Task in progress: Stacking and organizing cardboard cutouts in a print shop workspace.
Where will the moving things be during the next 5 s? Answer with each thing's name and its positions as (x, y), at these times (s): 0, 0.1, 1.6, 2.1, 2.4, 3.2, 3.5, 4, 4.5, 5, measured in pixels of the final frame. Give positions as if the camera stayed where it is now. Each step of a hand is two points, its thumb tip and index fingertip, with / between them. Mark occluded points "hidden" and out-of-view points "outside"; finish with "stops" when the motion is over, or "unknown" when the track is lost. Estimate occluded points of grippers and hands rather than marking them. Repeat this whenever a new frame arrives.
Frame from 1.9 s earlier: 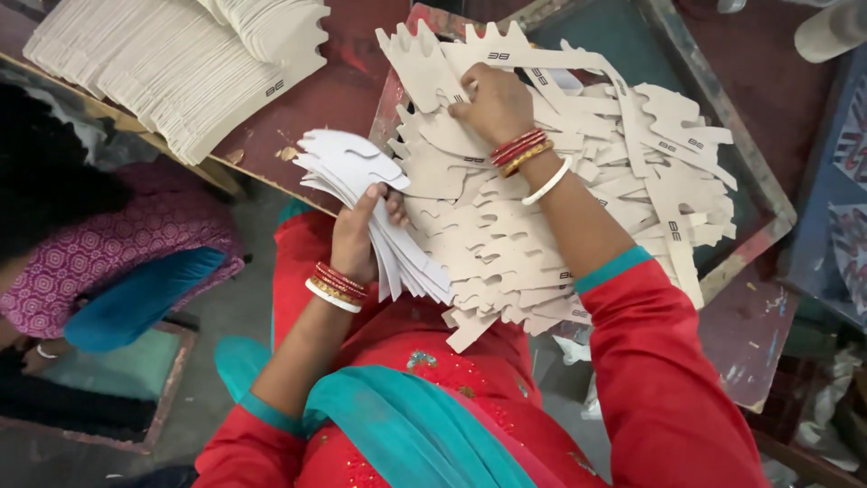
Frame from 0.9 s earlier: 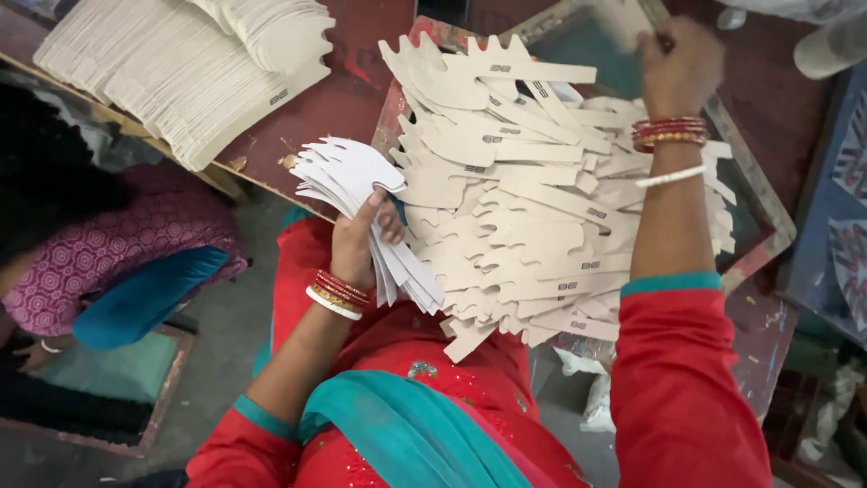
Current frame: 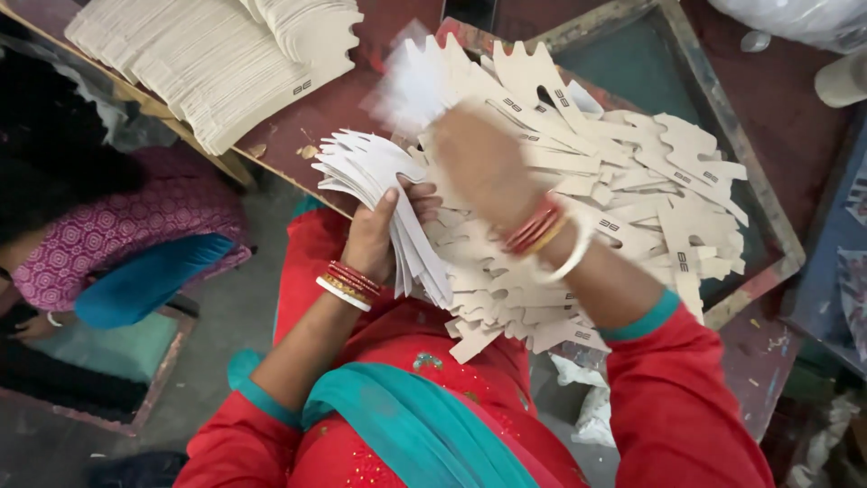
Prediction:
left hand: (394, 193)/(406, 187) (384, 194)/(397, 182) (386, 197)/(395, 199) (389, 198)/(400, 201) (400, 208)/(412, 201) (391, 203)/(405, 200) (390, 201)/(404, 199) (391, 201)/(401, 182) (389, 210)/(403, 203) (386, 208)/(402, 202)
right hand: (434, 157)/(434, 147) (399, 208)/(406, 203) (513, 93)/(528, 71) (482, 122)/(475, 123) (464, 182)/(457, 178) (512, 116)/(530, 97) (514, 111)/(531, 98) (409, 215)/(404, 198) (475, 187)/(481, 174) (484, 174)/(489, 144)

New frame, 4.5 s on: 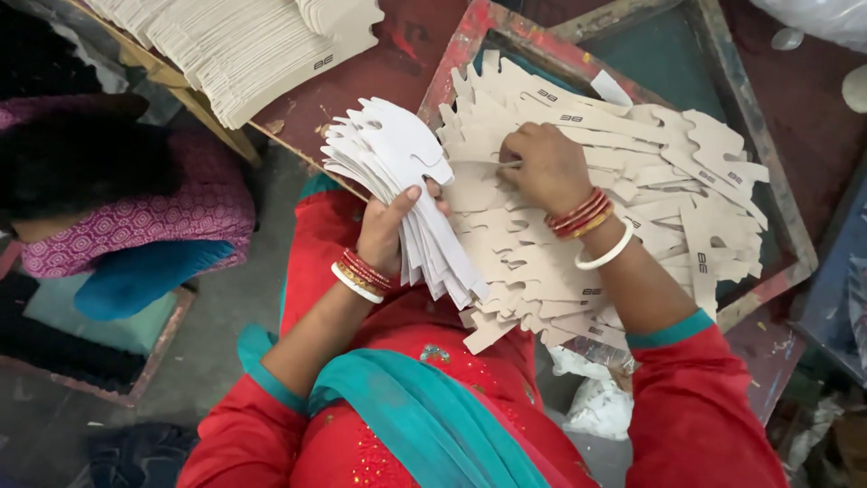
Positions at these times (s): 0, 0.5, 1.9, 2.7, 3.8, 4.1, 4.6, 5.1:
thick bundle of cardboard cutouts: (406, 183) (404, 181) (403, 182) (414, 164) (475, 130) (489, 132) (461, 136) (481, 110)
left hand: (415, 191)/(428, 184) (412, 188)/(427, 183) (407, 187)/(423, 180) (418, 165)/(429, 143) (450, 173)/(439, 37) (464, 211)/(452, 72) (434, 157)/(435, 107) (464, 122)/(460, 82)
right hand: (501, 173)/(508, 160) (510, 161)/(518, 130) (506, 111)/(513, 85) (443, 183)/(438, 131) (514, 175)/(507, 105) (531, 166)/(516, 98) (493, 164)/(493, 102) (506, 143)/(530, 50)

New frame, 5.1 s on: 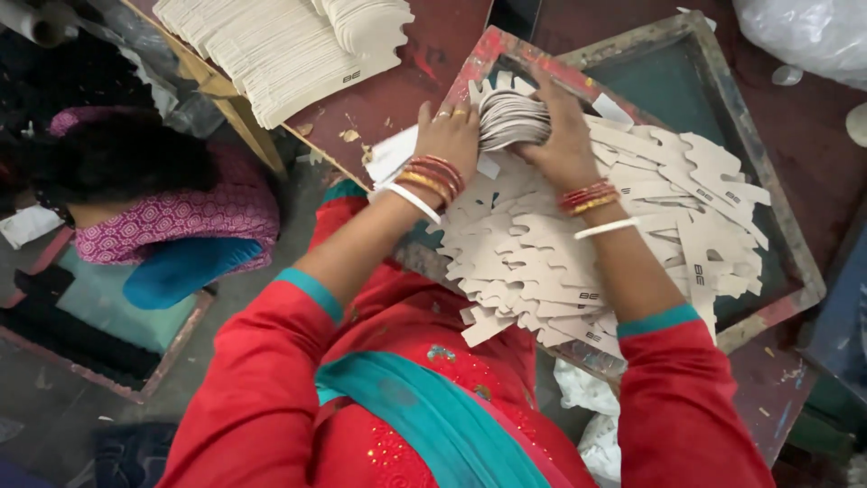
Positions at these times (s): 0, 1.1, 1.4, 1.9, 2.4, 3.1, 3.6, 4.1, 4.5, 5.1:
thick bundle of cardboard cutouts: (485, 126) (499, 115) (496, 124) (504, 128) (497, 124) (500, 141) (513, 108) (502, 126) (513, 103) (503, 128)
left hand: (469, 138)/(467, 101) (492, 158)/(503, 108) (493, 158)/(504, 121) (492, 167)/(501, 104) (499, 150)/(504, 96) (449, 165)/(459, 108) (439, 150)/(452, 86) (440, 153)/(447, 92) (469, 141)/(460, 72) (503, 147)/(503, 89)
right hand: (507, 157)/(531, 73) (528, 164)/(553, 62) (531, 167)/(531, 97) (544, 173)/(558, 91) (533, 165)/(550, 83) (552, 162)/(559, 111) (545, 146)/(574, 69) (550, 154)/(563, 97) (540, 139)/(570, 61) (544, 159)/(568, 79)

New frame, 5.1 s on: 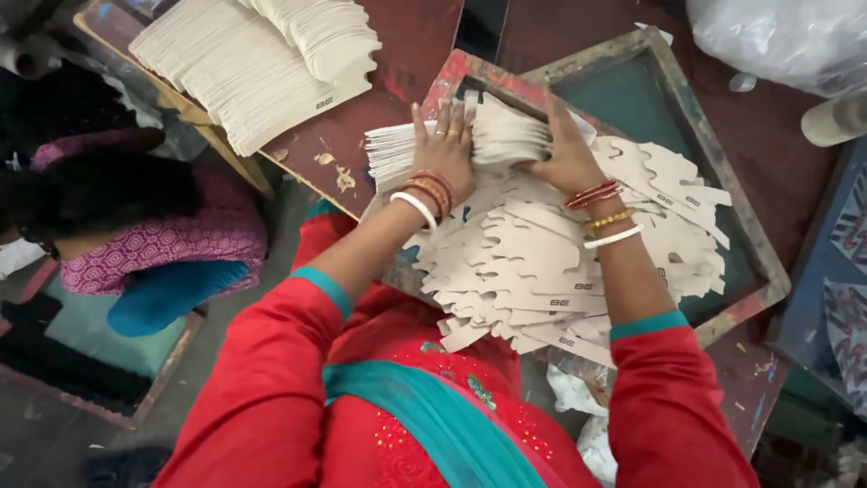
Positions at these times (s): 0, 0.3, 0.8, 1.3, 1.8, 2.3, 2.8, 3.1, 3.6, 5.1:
thick bundle of cardboard cutouts: (471, 141) (462, 135) (467, 145) (467, 143) (464, 138) (482, 138) (467, 129) (469, 139) (392, 112) (334, 141)
left hand: (473, 160)/(469, 105) (481, 165)/(472, 115) (465, 166)/(462, 112) (473, 164)/(476, 122) (477, 158)/(471, 119) (439, 167)/(437, 112) (435, 151)/(414, 71) (439, 167)/(430, 100) (354, 161)/(333, 110) (453, 224)/(460, 215)
right hand: (512, 169)/(529, 92) (495, 180)/(516, 93) (516, 169)/(542, 95) (502, 167)/(519, 111) (500, 162)/(522, 89) (513, 159)/(529, 113) (495, 160)/(526, 73) (504, 171)/(522, 105) (443, 124)/(431, 64) (504, 159)/(515, 153)

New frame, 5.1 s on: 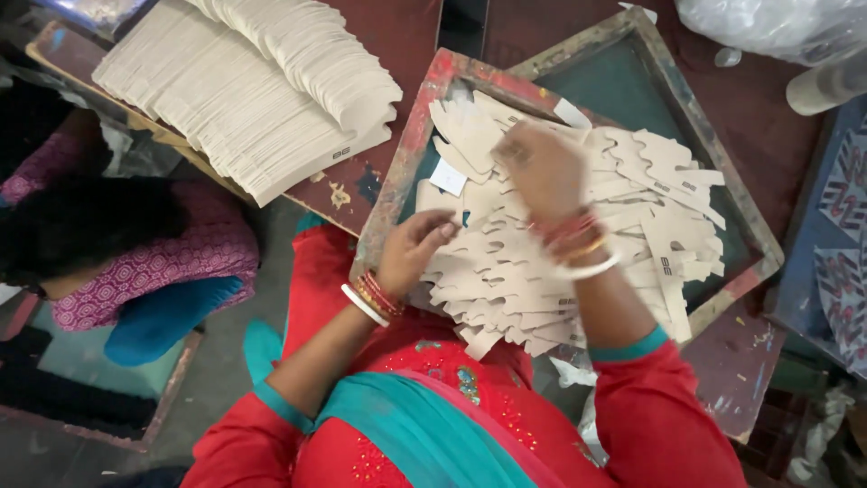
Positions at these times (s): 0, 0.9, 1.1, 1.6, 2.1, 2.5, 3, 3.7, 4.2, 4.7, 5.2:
thin bundle of cardboard cutouts: hidden (394, 210) (392, 201) (395, 210) (385, 207) (383, 210) (379, 215) (376, 212) (349, 212) (361, 198) (386, 189)
left hand: (447, 224)/(454, 214) (392, 198)/(418, 210) (401, 209)/(428, 216) (400, 210)/(415, 221) (384, 207)/(408, 218) (381, 208)/(407, 222) (379, 209)/(404, 223) (393, 214)/(416, 221) (345, 201)/(366, 217) (356, 195)/(372, 212) (388, 193)/(420, 196)
right hand: (494, 154)/(505, 146) (494, 137)/(507, 125) (415, 219)/(404, 210) (489, 130)/(499, 118) (468, 250)/(473, 247) (444, 227)/(449, 202) (460, 217)/(458, 202) (419, 239)/(411, 239) (506, 134)/(516, 133) (498, 127)/(505, 119) (425, 217)/(419, 201)

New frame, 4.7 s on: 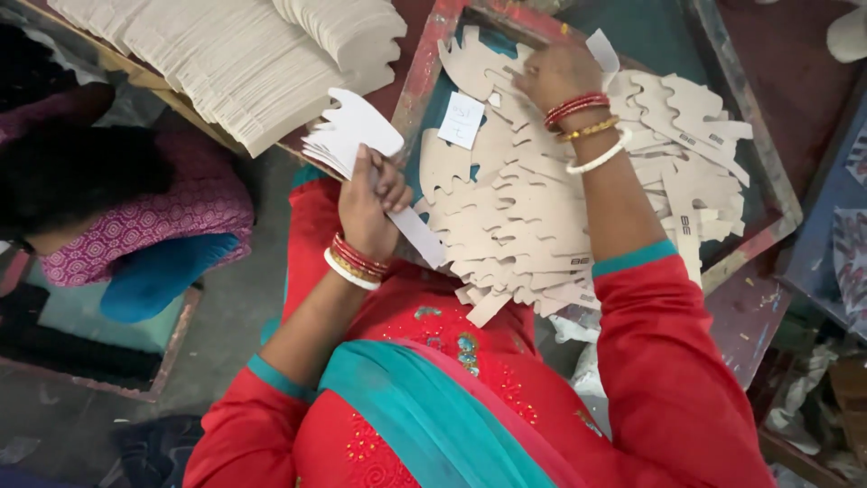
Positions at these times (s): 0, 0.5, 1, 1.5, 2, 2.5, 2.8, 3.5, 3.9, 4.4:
thin bundle of cardboard cutouts: (366, 149) (393, 140) (388, 162) (401, 166) (427, 179) (428, 175) (356, 171) (396, 181) (300, 176) (307, 181)
left hand: (360, 146)/(377, 165) (395, 144)/(429, 148) (369, 156)/(412, 164) (421, 168)/(444, 150) (439, 180)/(474, 168) (442, 189)/(468, 164) (367, 175)/(381, 176) (401, 181)/(431, 185) (304, 171)/(321, 183) (309, 184)/(328, 197)
right hand: (516, 72)/(524, 63) (435, 172)/(429, 154) (581, 78)/(583, 69) (454, 212)/(462, 170) (497, 196)/(488, 186) (495, 207)/(492, 192) (552, 153)/(547, 141) (464, 202)/(459, 194) (578, 146)/(576, 137) (465, 127)/(470, 93)

